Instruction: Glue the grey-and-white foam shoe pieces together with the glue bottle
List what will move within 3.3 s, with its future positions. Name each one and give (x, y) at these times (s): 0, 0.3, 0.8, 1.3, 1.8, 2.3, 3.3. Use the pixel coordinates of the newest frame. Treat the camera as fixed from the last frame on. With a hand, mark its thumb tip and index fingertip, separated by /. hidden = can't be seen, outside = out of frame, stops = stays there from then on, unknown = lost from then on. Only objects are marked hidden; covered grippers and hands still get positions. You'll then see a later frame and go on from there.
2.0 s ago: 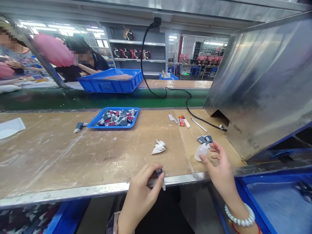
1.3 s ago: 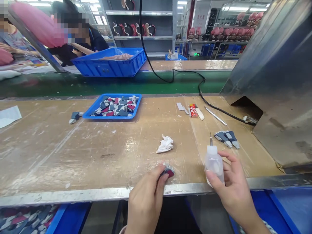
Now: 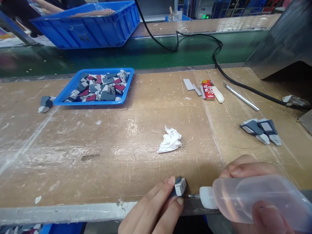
translucent plastic glue bottle: (256, 199) (246, 195) (248, 193) (276, 207) (271, 206) (247, 199) (265, 164)
grey-and-white foam shoe piece: hidden hidden (179, 187) (184, 199) (183, 194) (179, 192) (185, 215)
right hand: (263, 205)/(234, 184) (240, 201)/(227, 183) (236, 197)/(227, 183) (278, 206)/(250, 186) (247, 198)/(246, 190) (221, 195)/(231, 192) (295, 172)/(262, 145)

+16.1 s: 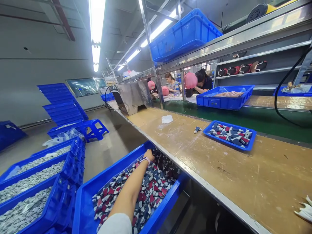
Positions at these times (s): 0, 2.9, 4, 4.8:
grey-and-white foam shoe piece: hidden outside (299, 220) (300, 230)
left hand: (155, 152)/(153, 150) outside (294, 226)/(297, 221) (277, 227)/outside

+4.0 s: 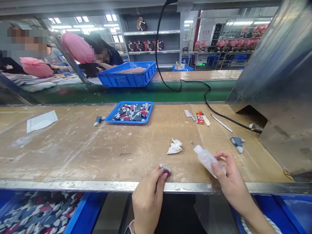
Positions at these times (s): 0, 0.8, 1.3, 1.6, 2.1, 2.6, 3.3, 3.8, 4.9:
translucent plastic glue bottle: (210, 162) (201, 165) (192, 165) (193, 165) (204, 162) (201, 165) (196, 167) (199, 168) (209, 153)
grey-and-white foam shoe piece: (165, 170) (168, 175) (168, 176) (168, 176) (168, 176) (170, 173) (168, 170) (168, 171) outside
left hand: (163, 177)/(164, 172) (159, 184)/(168, 182) (160, 184)/(168, 183) (159, 184)/(168, 183) (162, 184)/(168, 186) (168, 178)/(169, 178) (165, 172)/(166, 178) (163, 171)/(165, 179) outside/(182, 227)
right hand: (212, 162)/(213, 160) (195, 159)/(202, 161) (187, 162)/(194, 162) (190, 159)/(196, 162) (207, 155)/(206, 156) (195, 159)/(200, 160) (183, 168)/(193, 161) (190, 164)/(197, 160) (218, 184)/(216, 170)

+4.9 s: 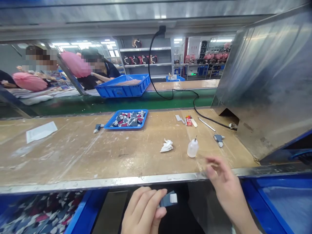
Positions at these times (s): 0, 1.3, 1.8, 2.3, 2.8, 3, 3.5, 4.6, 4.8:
grey-and-white foam shoe piece: (168, 200) outside (179, 231) (168, 186) (165, 188) (166, 188) (167, 186) stops
left hand: (165, 213)/(168, 196) outside (194, 232)/(195, 224) (179, 190)/(178, 187) (175, 196)/(175, 188) (175, 195)/(176, 188) (177, 194)/(179, 180) (177, 193)/(177, 170) (177, 193)/(177, 170)
right hand: (197, 168)/(198, 159) outside unknown

